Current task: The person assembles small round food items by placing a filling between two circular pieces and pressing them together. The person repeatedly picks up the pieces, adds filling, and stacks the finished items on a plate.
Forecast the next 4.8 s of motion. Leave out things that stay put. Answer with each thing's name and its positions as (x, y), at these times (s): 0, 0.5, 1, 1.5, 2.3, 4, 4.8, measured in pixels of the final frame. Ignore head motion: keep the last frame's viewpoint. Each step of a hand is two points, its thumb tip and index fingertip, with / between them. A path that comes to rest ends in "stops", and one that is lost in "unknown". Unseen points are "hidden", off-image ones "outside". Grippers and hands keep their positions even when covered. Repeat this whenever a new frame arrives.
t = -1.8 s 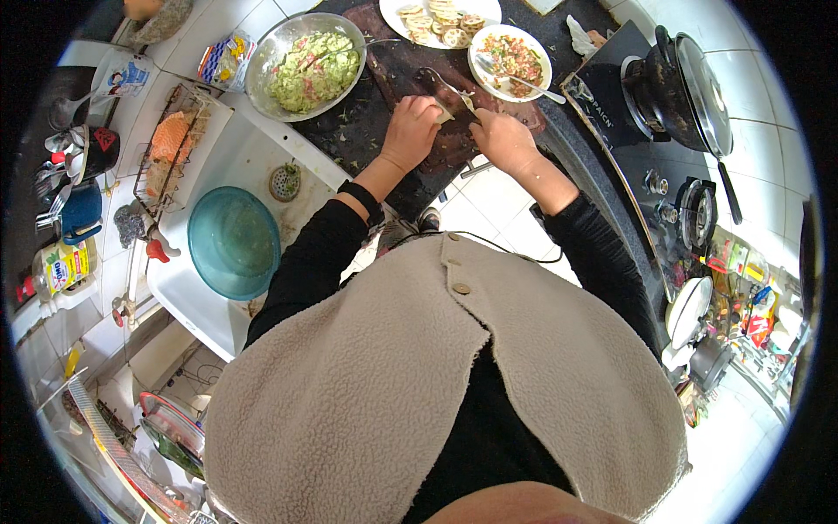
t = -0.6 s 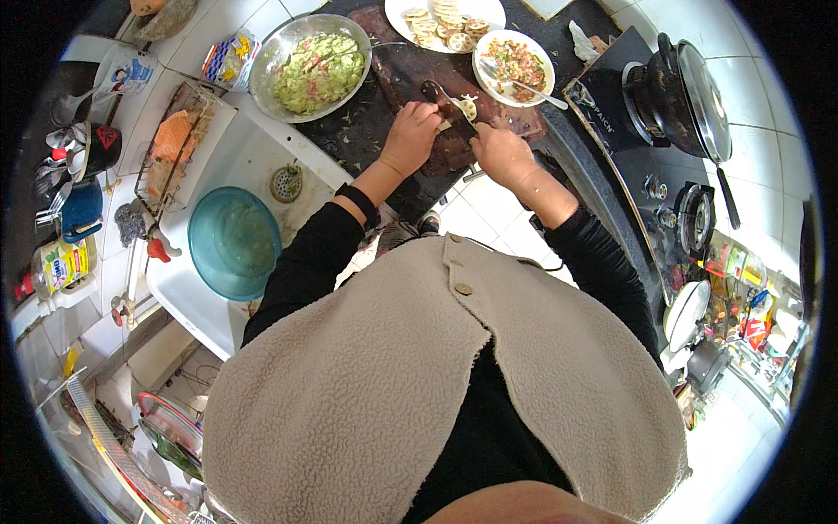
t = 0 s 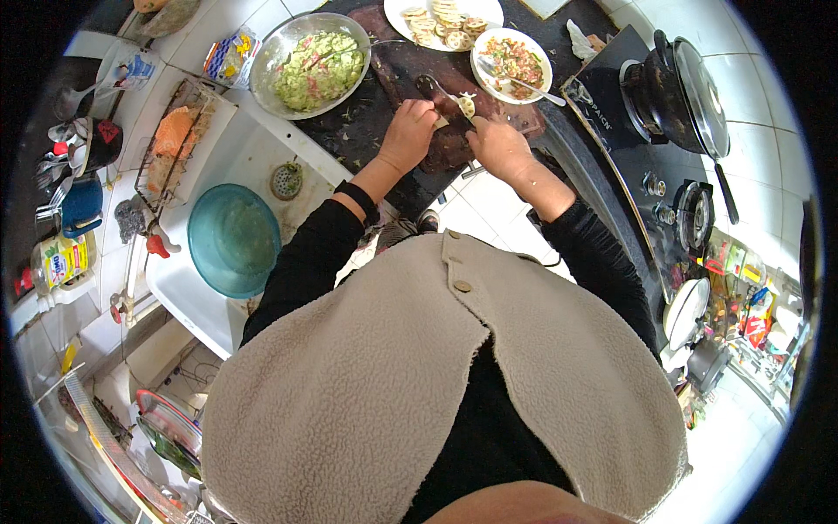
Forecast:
cleaver with wooden handle: (446, 103) (437, 105) (443, 109) (443, 110) (439, 115) stops
left hand: (432, 123)/(436, 115) (430, 125)/(435, 119) (431, 124)/(433, 117) (427, 124)/(431, 118) (422, 125)/(426, 120) (417, 126)/(420, 124) (415, 123)/(416, 121)
right hand: (469, 134)/(477, 131) (454, 133)/(463, 132) (462, 136)/(472, 135) (463, 141)/(472, 139) (458, 145)/(467, 146) (451, 150)/(460, 149) (453, 153)/(460, 153)

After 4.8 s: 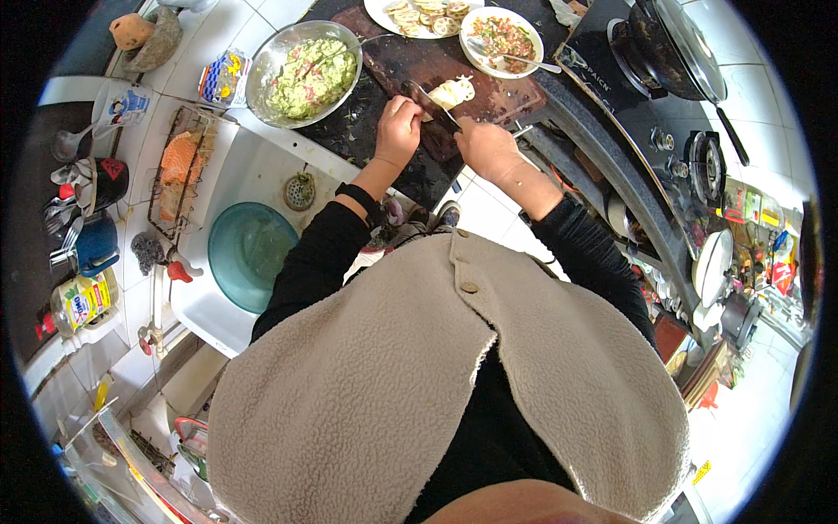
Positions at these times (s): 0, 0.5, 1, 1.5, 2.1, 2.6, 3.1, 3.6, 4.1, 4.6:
cleaver with wooden handle: (436, 106) (430, 109) (435, 113) (429, 109) (449, 121) (459, 127) (504, 137) (429, 88) (465, 78) (420, 85)
round lotus root slice: hidden hidden hidden hidden (454, 122) (457, 140) (397, 100) (423, 138) (404, 67) hidden
left hand: (417, 114)/(418, 111) (418, 115)/(418, 113) (415, 112)/(414, 112) (418, 112)/(414, 111) (401, 109)/(400, 101) (450, 149)/(465, 140) (399, 96)/(398, 86) (424, 117)/(428, 119) (403, 76)/(397, 51) (428, 121)/(436, 122)
right hand: (460, 136)/(467, 136) (450, 136)/(460, 134) (459, 141)/(468, 140) (450, 135)/(458, 132) (476, 150)/(482, 122) (488, 156)/(488, 134) (523, 179)/(530, 157) (450, 144)/(444, 113) (472, 132)/(478, 104) (445, 139)/(438, 108)

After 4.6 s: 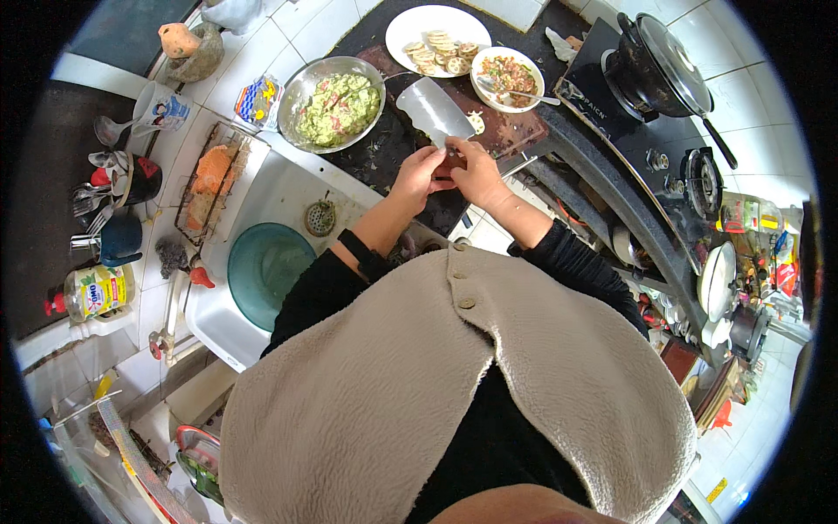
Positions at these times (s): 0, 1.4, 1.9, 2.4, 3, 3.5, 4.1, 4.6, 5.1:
cleaver with wooden handle: (437, 118) (406, 122) (407, 110) (414, 105) (399, 103) (405, 97) stops
round lotus root slice: hidden (423, 110) (423, 110) (433, 110) (485, 118) (484, 147) (483, 139) (463, 111) (429, 105)
left hand: (443, 152)/(450, 153) (397, 160)/(391, 150) (402, 155)/(394, 137) (406, 154)/(401, 135) (406, 133)/(403, 122) (440, 132)/(442, 112) (473, 126)/(474, 116) (459, 107)/(459, 108) (428, 103)/(428, 102)
right hand: (459, 169)/(452, 140) (455, 115)/(448, 106) (447, 118)/(440, 110) (436, 113)/(441, 96) (485, 121)/(494, 124) (488, 143)/(489, 145) (492, 135)/(489, 135) (546, 107)/(548, 105) (527, 86)/(520, 82)

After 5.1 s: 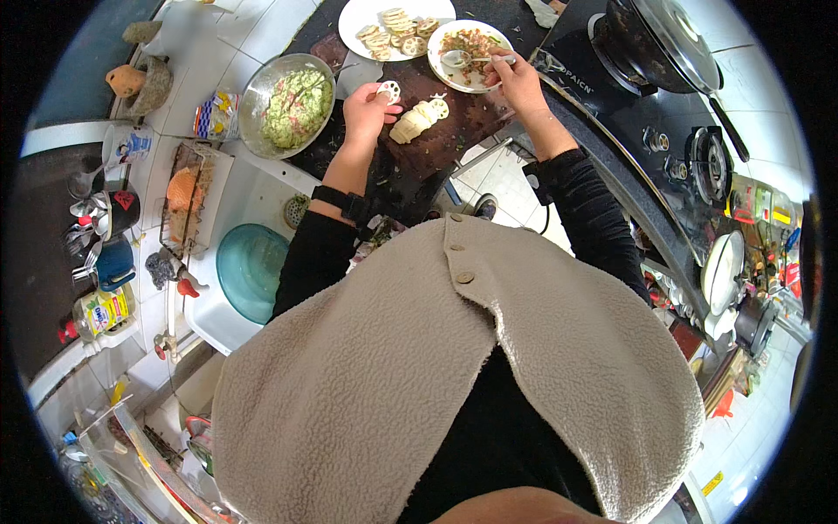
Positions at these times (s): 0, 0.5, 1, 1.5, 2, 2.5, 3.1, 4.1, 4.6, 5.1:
long metal spoon: (479, 59) (499, 71) (502, 74) (498, 75) (493, 79) (493, 78) (498, 73) (482, 82) (489, 78) (530, 80)
lotus root piece: (415, 122) (415, 122) (429, 110) (417, 117) (419, 121) hidden hidden (411, 128) stops
round lotus root slice: hidden hidden hidden (437, 111) (437, 111) (434, 106) (431, 99) (437, 88) (447, 61) (459, 60)
left hand: (386, 90)/(389, 88) (427, 102)/(417, 91) (436, 116)/(429, 101) (427, 122)/(420, 105) (422, 131)/(422, 103) (439, 109)/(437, 103) (429, 99)/(427, 92) (434, 85)/(432, 82) (439, 62)/(439, 57) (454, 58)/(454, 52)
right hand: (496, 60)/(489, 56) (520, 76)/(510, 71) (522, 81)/(512, 74) (519, 80)/(510, 75) (518, 83)/(509, 77) (515, 80)/(508, 76) (509, 84)/(508, 74) (495, 98)/(492, 92) (507, 102)/(501, 93) (562, 101)/(551, 94)

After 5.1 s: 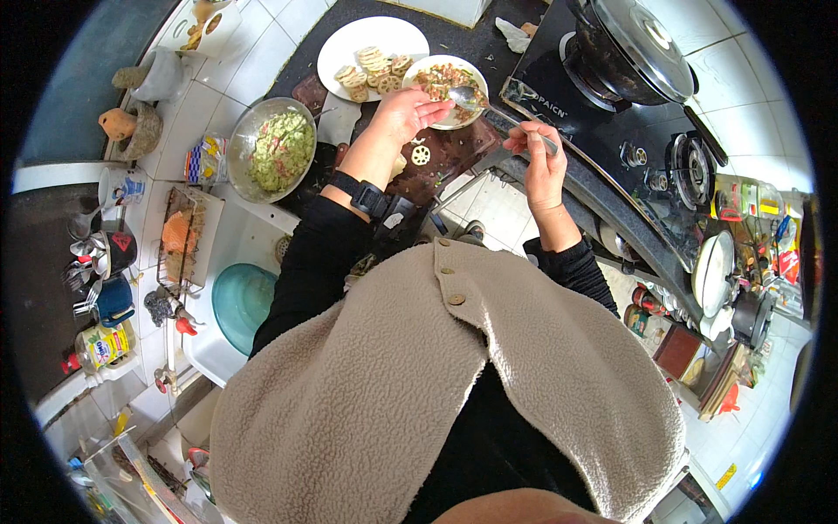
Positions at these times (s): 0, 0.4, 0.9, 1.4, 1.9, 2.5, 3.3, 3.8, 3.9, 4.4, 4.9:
long metal spoon: (499, 115) (494, 110) (467, 108) (459, 104) stops
round lotus root slice: (433, 97) (430, 101) (411, 91) (407, 101) (376, 100) (424, 123) (429, 124) (343, 64) (331, 56) hidden hidden
round lotus root slice: (420, 155) (420, 155) (420, 155) (421, 154) (426, 158) (423, 120) (427, 122) (342, 62) (330, 54) hidden hidden
left hand: (428, 95)/(429, 89) (427, 99)/(431, 93) (404, 91)/(408, 86) (387, 93)/(401, 93) (361, 97)/(374, 92) (410, 111)/(416, 107) (425, 121)/(427, 113) (342, 58)/(342, 51) (332, 55)/(332, 48) (326, 64)/(334, 57) (336, 63)/(339, 56)
right hand: (533, 131)/(523, 125) (529, 131)/(519, 124) (491, 106)/(484, 104) (426, 162)/(432, 145) (428, 156)/(436, 147) (441, 118)/(437, 115) (442, 121)/(442, 121) (496, 146)/(491, 140) (501, 152)/(496, 147) (522, 167)/(516, 165) (463, 164)/(459, 159)

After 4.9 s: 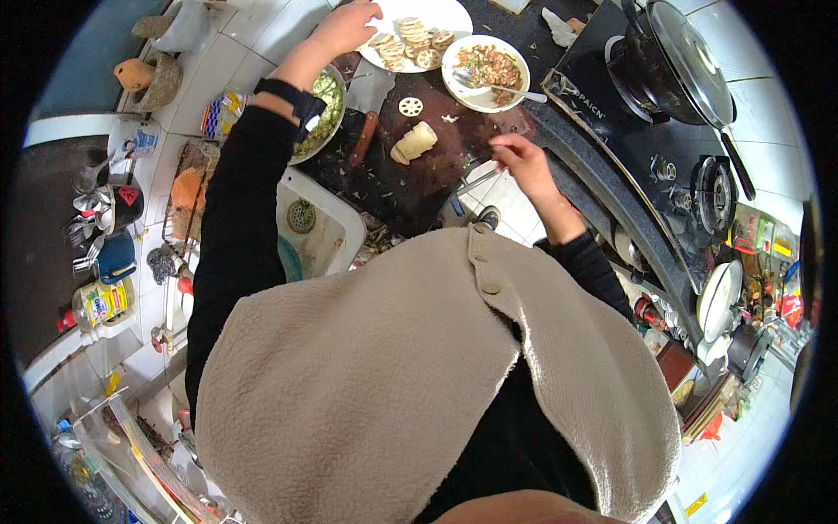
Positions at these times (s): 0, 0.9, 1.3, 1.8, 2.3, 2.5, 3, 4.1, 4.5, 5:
long metal spoon: (499, 88) (499, 88) (499, 88) (492, 83) (485, 84) (481, 98) (492, 97) (523, 95) (525, 98) (531, 96)
round lotus root slice: hidden (442, 127) (438, 110) (440, 101) (439, 94) (440, 93) (451, 77) (475, 72) stops
left hand: (374, 29)/(378, 23) (430, 129)/(421, 112) (441, 100)/(439, 103) (437, 97)/(438, 94) (437, 93)/(438, 88) (437, 93)/(439, 87) (444, 76)/(448, 74) (471, 76)/(470, 67) (474, 74)/(478, 67) (470, 75)/(476, 65)
right hand: (495, 149)/(491, 144) (444, 141)/(436, 115) (474, 138)/(469, 110) (495, 78)/(494, 71) (487, 91)/(485, 84) (487, 104)/(483, 99) (508, 119)/(500, 113) (537, 122)/(531, 118) (539, 124)/(533, 118) (561, 109)/(549, 104)

